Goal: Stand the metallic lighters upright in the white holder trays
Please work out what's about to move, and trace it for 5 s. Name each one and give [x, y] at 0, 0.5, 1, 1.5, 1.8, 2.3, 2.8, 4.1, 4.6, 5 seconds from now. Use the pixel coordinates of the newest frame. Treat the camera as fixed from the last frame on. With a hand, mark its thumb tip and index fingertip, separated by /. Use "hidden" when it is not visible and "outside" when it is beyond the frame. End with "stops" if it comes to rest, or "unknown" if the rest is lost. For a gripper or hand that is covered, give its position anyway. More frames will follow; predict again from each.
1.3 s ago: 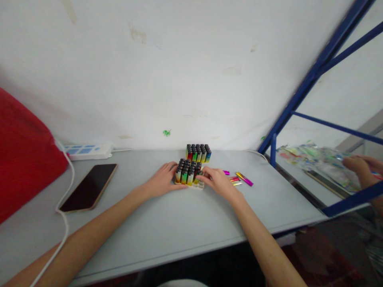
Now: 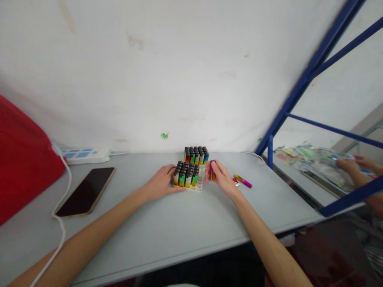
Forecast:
magenta and gold metallic lighter: [211, 171] [211, 174] [209, 176] [202, 180] [197, 180] [194, 182] stops
magenta and gold metallic lighter: [243, 181] [243, 181] [243, 181] [243, 181] [243, 181] [243, 181] [243, 178] [213, 169] [215, 169] [213, 166]
right hand: [212, 162]/[207, 169] [203, 170]/[210, 181] [202, 173]/[208, 182] [201, 174]/[207, 183] [194, 180]/[203, 188] [213, 174]/[213, 179] [239, 178]/[238, 178] [206, 166]/[211, 175] [207, 164]/[213, 174] [205, 163]/[209, 171]

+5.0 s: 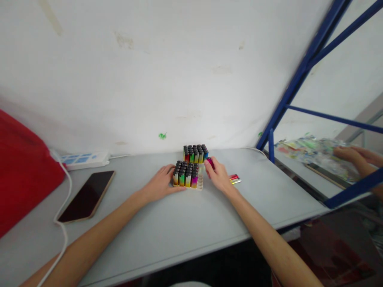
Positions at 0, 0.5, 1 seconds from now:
magenta and gold metallic lighter: [211, 164] [204, 169] [202, 169]
right hand: [204, 161]/[208, 169] [200, 167]/[204, 173] [198, 174]/[201, 173]

